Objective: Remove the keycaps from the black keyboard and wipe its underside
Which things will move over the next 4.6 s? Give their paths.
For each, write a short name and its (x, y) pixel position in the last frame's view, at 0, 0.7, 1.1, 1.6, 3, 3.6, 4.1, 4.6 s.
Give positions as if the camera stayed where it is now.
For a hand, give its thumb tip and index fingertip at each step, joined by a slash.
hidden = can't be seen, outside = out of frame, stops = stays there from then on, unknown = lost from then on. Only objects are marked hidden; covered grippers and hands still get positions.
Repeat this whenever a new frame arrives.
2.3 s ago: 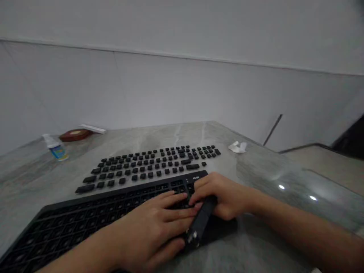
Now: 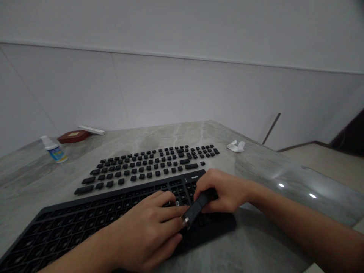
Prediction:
black keycap puller tool: (199, 206) (194, 187) (190, 190) (187, 190) (210, 148) (201, 158) (208, 155) (210, 153)
small black keycap: hidden hidden hidden hidden (205, 164) (206, 165) (206, 165) (212, 165)
left hand: (178, 232)/(187, 233) (178, 203)/(179, 198) (177, 200)/(178, 200) (177, 199)/(181, 195) (168, 197)/(177, 188) stops
right hand: (205, 211)/(196, 206) (189, 199)/(196, 200) (182, 202)/(187, 198) (184, 200)/(186, 201) (208, 157)/(210, 160) (203, 165)/(205, 167) (206, 162)/(211, 164) (212, 163)/(216, 166)

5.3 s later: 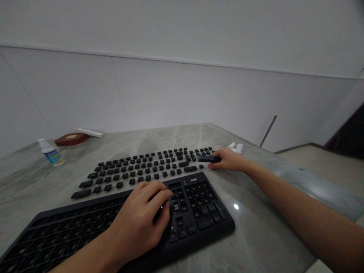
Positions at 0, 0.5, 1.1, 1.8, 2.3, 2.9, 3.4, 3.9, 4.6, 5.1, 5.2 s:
black keycap puller tool: (209, 159) (216, 162) (210, 161) (204, 163) (216, 147) (214, 173) (215, 173) (219, 172) (223, 179) stops
left hand: (167, 199)/(176, 196) (167, 200)/(176, 198) (166, 199)/(176, 197) (167, 200)/(176, 199) (170, 208)/(182, 206) (176, 229)/(192, 213) (175, 229)/(196, 211) (175, 230)/(194, 215) stops
right hand: (209, 167)/(216, 167) (219, 171)/(216, 170) (212, 169)/(212, 169) (205, 169)/(210, 171) (204, 151)/(207, 160) (198, 194)/(192, 189) (203, 195)/(195, 194) (209, 199)/(204, 200) (215, 211)/(206, 208) (217, 208)/(208, 207) (217, 208)/(208, 206)

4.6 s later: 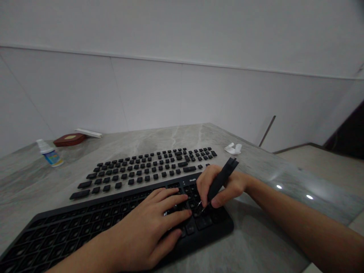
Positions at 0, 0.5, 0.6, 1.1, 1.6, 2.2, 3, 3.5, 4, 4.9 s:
black keycap puller tool: (221, 179) (222, 177) (222, 177) (224, 179) (228, 182) (234, 193) (228, 187) (232, 194) (233, 199) (223, 198)
right hand: (214, 211)/(205, 208) (216, 208)/(207, 207) (215, 208)/(207, 206) (211, 204)/(199, 205) (209, 208)/(209, 204) (209, 213)/(209, 210) (207, 210)/(212, 206) (204, 214)/(205, 211) (199, 201)/(197, 201) (197, 193)/(213, 201)

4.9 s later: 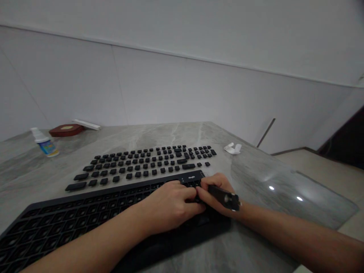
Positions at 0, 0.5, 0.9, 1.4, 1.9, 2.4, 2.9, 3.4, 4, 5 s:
black keycap puller tool: (222, 196) (222, 199) (225, 202) (239, 204) (231, 201) (234, 219) (219, 179) (222, 165) (222, 164) (212, 172)
small black keycap: hidden hidden hidden (202, 185) (202, 185) (200, 180) (205, 163) (213, 162) (213, 163) hidden
left hand: (200, 209)/(202, 209) (202, 206)/(198, 216) (203, 209)/(198, 215) (196, 192)/(196, 184) (196, 197)/(200, 189) (195, 192)/(198, 179) (195, 181)/(193, 171) (194, 181)/(193, 174) (193, 182)/(194, 176) (194, 183)/(194, 176)
right hand: (196, 190)/(212, 199) (202, 189)/(216, 199) (200, 181)/(216, 196) (203, 174)/(199, 176) (201, 173)/(198, 177) (206, 180)/(199, 175) (206, 168)/(204, 163) (221, 165)/(210, 163) (219, 164)/(210, 161) (207, 166)/(202, 160)

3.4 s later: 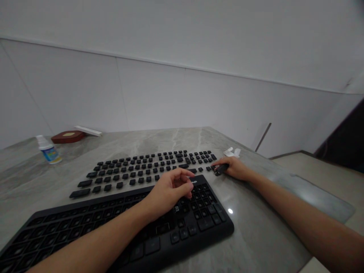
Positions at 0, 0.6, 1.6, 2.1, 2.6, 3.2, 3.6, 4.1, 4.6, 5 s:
black keycap puller tool: (222, 169) (222, 169) (213, 177) (208, 179) (209, 179) (238, 162) (226, 190) (229, 176) (228, 179) (228, 214)
left hand: (196, 186)/(195, 178) (196, 187)/(196, 181) (197, 187)/(196, 181) (196, 186)/(196, 181) (196, 187)/(196, 181) (196, 188)/(195, 184) (197, 198)/(193, 202) (201, 205)/(204, 205) (207, 223)/(222, 210) (202, 221)/(217, 219)
right hand: (221, 169)/(211, 167) (219, 169)/(210, 166) (207, 170)/(203, 165) (204, 172)/(199, 169) (204, 172)/(200, 172) (217, 152)/(211, 161) (200, 184)/(197, 193) (214, 178)/(194, 183) (203, 178)/(202, 191) (215, 210)/(221, 209)

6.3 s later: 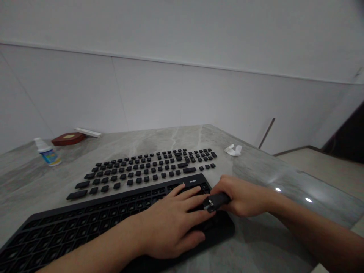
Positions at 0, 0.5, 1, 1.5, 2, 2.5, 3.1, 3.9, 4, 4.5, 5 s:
black keycap puller tool: (217, 201) (232, 203) (240, 221) (229, 225) (226, 197) (231, 212) (233, 225) (239, 201) (237, 203) (277, 198) (228, 223)
left hand: (202, 240)/(220, 214) (203, 243)/(219, 213) (201, 239)/(214, 208) (203, 240)/(213, 207) (204, 241)/(219, 209) (206, 239)/(220, 208) (206, 242)/(223, 210) (202, 241)/(224, 213) (201, 240)/(223, 212) (204, 242)/(211, 212) (202, 223)/(206, 211)
right hand: (220, 211)/(228, 213) (212, 207)/(235, 213) (214, 207)/(232, 217) (214, 206)/(230, 219) (211, 205)/(231, 209) (215, 202)/(234, 215) (218, 206)/(237, 225) (218, 200)/(240, 213) (216, 201)/(238, 214) (234, 181)/(230, 186) (220, 218)/(212, 216)

